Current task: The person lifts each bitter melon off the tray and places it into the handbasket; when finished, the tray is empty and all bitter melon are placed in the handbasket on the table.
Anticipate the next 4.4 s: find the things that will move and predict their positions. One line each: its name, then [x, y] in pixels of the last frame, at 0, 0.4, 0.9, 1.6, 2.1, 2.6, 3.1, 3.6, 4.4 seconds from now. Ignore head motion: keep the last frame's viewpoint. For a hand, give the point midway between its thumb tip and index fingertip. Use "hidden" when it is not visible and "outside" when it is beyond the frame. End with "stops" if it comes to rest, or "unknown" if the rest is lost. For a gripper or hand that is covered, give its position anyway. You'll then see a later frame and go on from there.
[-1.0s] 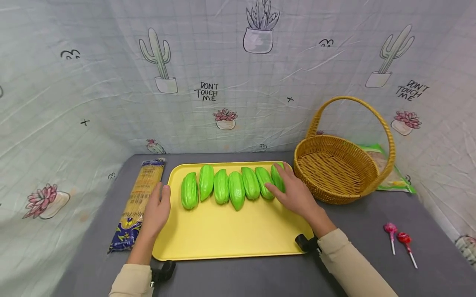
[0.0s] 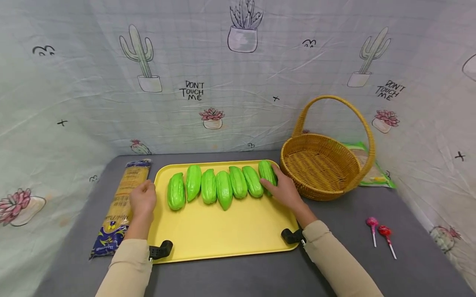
green bitter melon: [268, 175] [268, 174] [268, 173] [268, 173] [270, 170] [272, 165] [287, 156] [303, 154] [313, 151]
right hand: [266, 171] [268, 172] [267, 172] [268, 172] [269, 169] [272, 165] [287, 155] [305, 152] [317, 149]

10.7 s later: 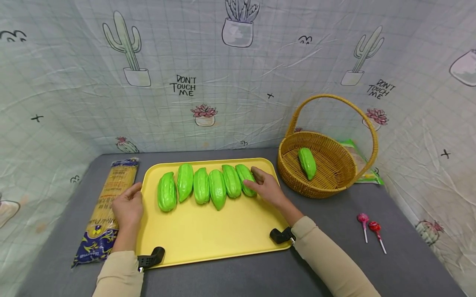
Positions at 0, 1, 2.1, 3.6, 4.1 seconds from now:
green bitter melon: [246, 180] [246, 179] [248, 178] [259, 165] [269, 159]

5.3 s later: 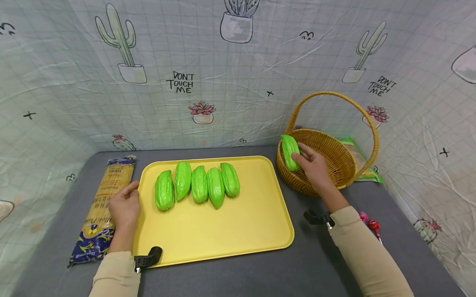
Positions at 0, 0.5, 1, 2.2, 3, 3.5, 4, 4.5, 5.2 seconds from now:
green bitter melon: [291, 153] [293, 155] [294, 157] [302, 159] [305, 160] stops
right hand: [295, 147] [297, 149] [297, 151] [304, 152] stops

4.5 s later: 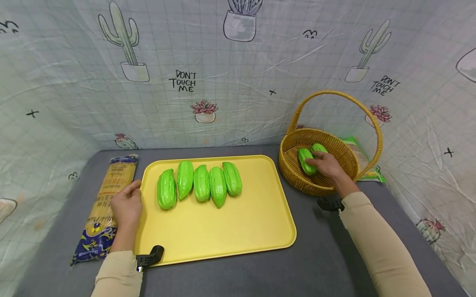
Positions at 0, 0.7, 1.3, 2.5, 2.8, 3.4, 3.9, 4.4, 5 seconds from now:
right hand: [309, 155] [310, 153] [309, 141] [278, 147] [271, 150] [252, 161] [239, 169] [237, 172] [234, 173]

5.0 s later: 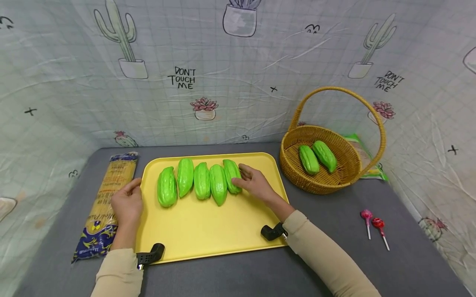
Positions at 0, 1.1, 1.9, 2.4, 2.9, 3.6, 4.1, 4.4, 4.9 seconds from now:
green bitter melon: [232, 177] [234, 177] [238, 172] [242, 169] [248, 164] [265, 155] [275, 152] [281, 151] [288, 150]
right hand: [234, 172] [235, 172] [240, 169] [244, 165] [251, 162] [268, 153] [279, 149] [286, 148] [293, 148]

